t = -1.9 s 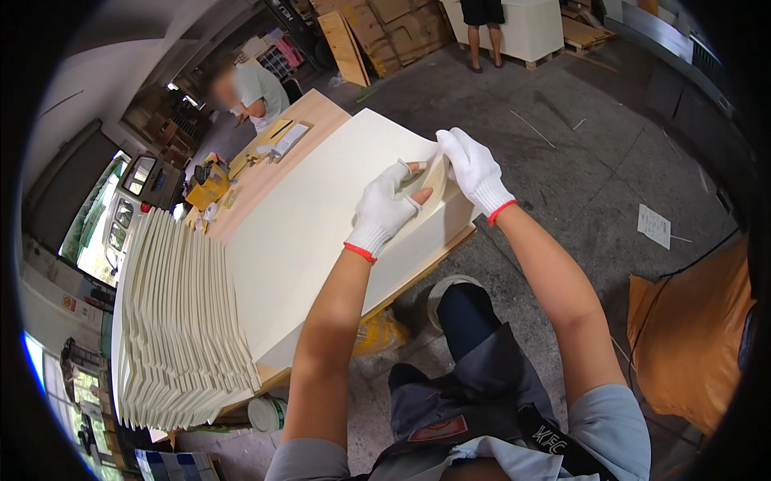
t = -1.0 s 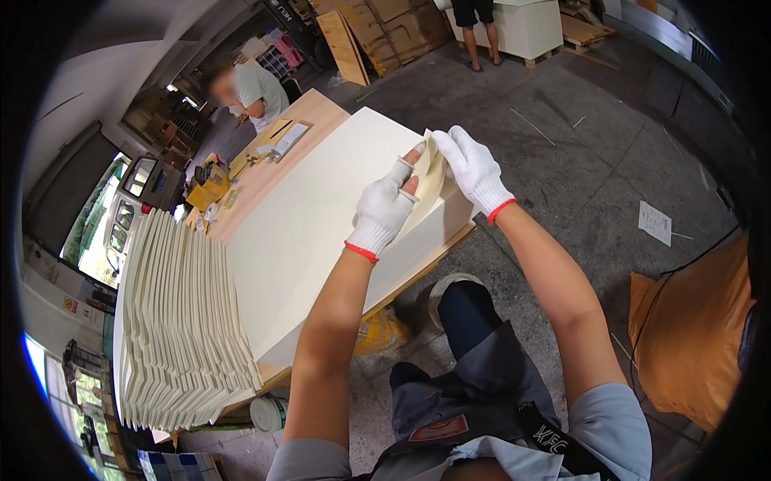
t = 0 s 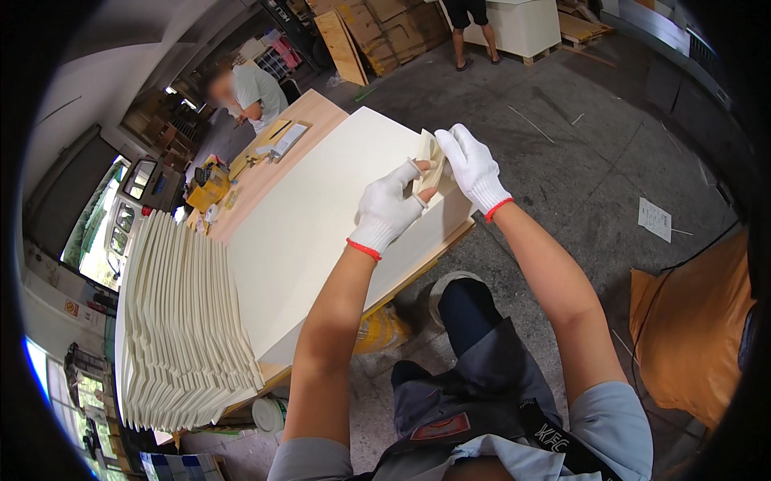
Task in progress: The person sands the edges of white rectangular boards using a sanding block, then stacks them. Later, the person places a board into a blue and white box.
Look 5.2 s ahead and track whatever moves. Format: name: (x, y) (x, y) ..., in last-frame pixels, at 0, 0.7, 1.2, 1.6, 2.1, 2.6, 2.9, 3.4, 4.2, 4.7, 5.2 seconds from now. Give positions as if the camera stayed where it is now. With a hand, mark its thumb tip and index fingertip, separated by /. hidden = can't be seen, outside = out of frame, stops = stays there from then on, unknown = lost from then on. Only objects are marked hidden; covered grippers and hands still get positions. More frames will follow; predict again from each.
left hand: (430, 191)/(421, 165) (422, 172)/(418, 148) (430, 186)/(417, 164) (423, 180)/(415, 157) (425, 182)/(422, 162) (433, 186)/(426, 165) (432, 186)/(426, 164) (423, 181)/(427, 168) (437, 192)/(437, 171) (435, 197)/(432, 176) (426, 175)/(420, 159)
right hand: (440, 133)/(448, 149) (435, 159)/(450, 149) (444, 135)/(446, 151) (442, 137)/(447, 152) (444, 135)/(449, 152) (443, 137)/(449, 149) (444, 137)/(447, 147) (443, 136)/(447, 150) (459, 153)/(467, 161) (455, 173)/(475, 172) (441, 152)/(446, 146)

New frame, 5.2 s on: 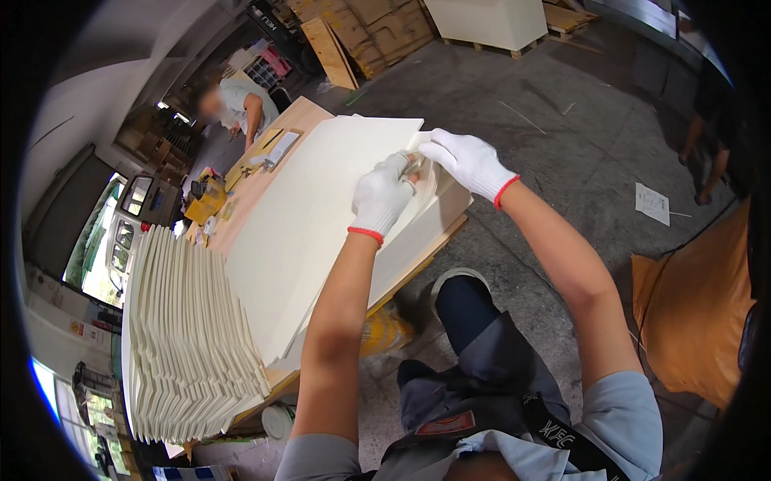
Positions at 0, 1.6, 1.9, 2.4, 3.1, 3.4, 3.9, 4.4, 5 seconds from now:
fanned bunch of white sheets: (313, 215) (312, 215) (311, 215) (320, 219) (398, 268) (269, 309) (102, 303) (126, 316) (126, 316)
fanned bunch of white sheets: hidden hidden hidden hidden hidden hidden (193, 358) (193, 358) (317, 240)
left hand: (415, 175)/(408, 160) (425, 186)/(420, 167) (423, 185)/(419, 165) (365, 278)/(358, 255) (312, 364)/(321, 351) (214, 446)/(204, 429) (106, 384)/(104, 378) (145, 428)/(140, 417) (398, 197)/(399, 184)
right hand: (427, 151)/(433, 145) (433, 141)/(435, 145) (431, 139)/(435, 146) (365, 210)/(359, 213) (522, 269)/(506, 266) (368, 267)/(349, 231) (104, 350)/(113, 347) (184, 362)/(192, 368) (439, 178)/(468, 169)

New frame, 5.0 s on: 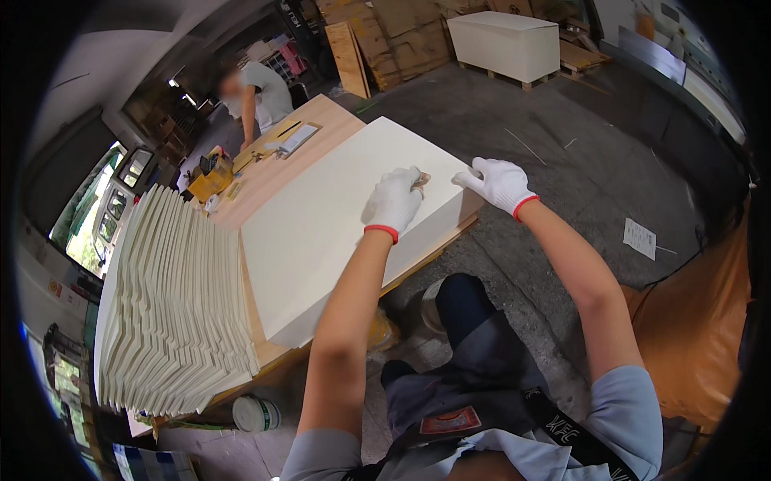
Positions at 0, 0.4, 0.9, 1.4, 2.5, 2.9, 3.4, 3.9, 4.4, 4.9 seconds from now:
fanned bunch of white sheets: (343, 216) (352, 208) (356, 207) (356, 207) (357, 207) (356, 208) (357, 208) (352, 199) stops
left hand: (420, 191)/(422, 181) (426, 188)/(428, 175) (436, 188)/(429, 168) (439, 189)/(432, 173) (439, 192)/(435, 173) (443, 191)/(439, 171) (444, 193)/(445, 168) (440, 183)/(433, 167) (439, 185)/(432, 167) (443, 191)/(435, 173)
right hand: (459, 179)/(482, 177) (441, 143)/(456, 161) (457, 139)/(454, 161) (454, 142)/(456, 162) (454, 144)/(457, 159) (456, 144)/(457, 159) (460, 179)/(482, 182) (453, 149)/(455, 162) stops

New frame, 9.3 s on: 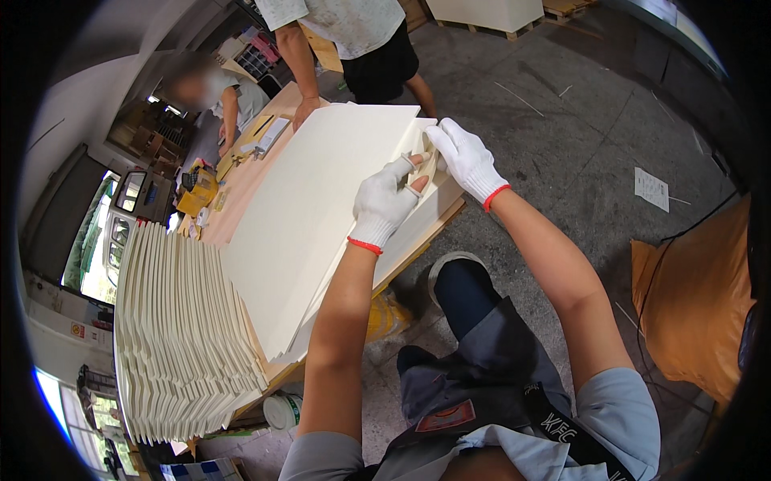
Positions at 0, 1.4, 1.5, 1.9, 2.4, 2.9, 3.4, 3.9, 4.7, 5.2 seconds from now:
fanned bunch of white sheets: (308, 208) (385, 238) (393, 249) (259, 295) (88, 308) (116, 311) stops
fanned bunch of white sheets: hidden hidden hidden hidden (305, 230) (305, 230) (305, 230) (324, 217) stops
left hand: (426, 179)/(417, 157) (296, 350)/(324, 325) (306, 344)/(327, 327) (210, 445)/(200, 429) (95, 388)/(94, 384) (120, 419)/(119, 406) (373, 213)/(372, 191) (409, 176)/(408, 161) (410, 178)/(401, 153) (413, 180)/(405, 161)
right hand: (432, 128)/(434, 135) (462, 230)/(450, 226) (503, 241)/(488, 236) (359, 259)/(338, 218) (97, 346)/(99, 343) (134, 337)/(139, 343) (449, 140)/(473, 137) (415, 129)/(433, 146) (425, 129)/(432, 144) (426, 136)/(430, 138)

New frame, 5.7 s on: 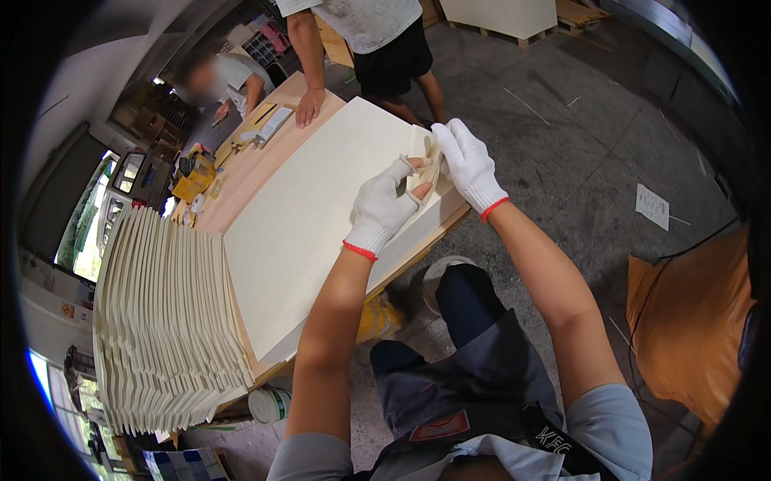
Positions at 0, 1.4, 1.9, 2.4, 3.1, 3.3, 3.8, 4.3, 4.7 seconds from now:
left hand: (422, 184)/(416, 162) (422, 168)/(415, 148) (428, 185)/(416, 159) (422, 180)/(421, 161) (430, 184)/(426, 164) (427, 182)/(423, 160) (426, 187)/(430, 163) (434, 190)/(436, 170) (433, 191)/(442, 166)
right hand: (438, 128)/(442, 142) (434, 161)/(456, 148) (443, 132)/(439, 137) (442, 136)/(443, 142) (441, 140)/(445, 143) (442, 138)/(445, 143) (455, 143)/(463, 154) (456, 153)/(458, 156) (453, 171)/(474, 167)

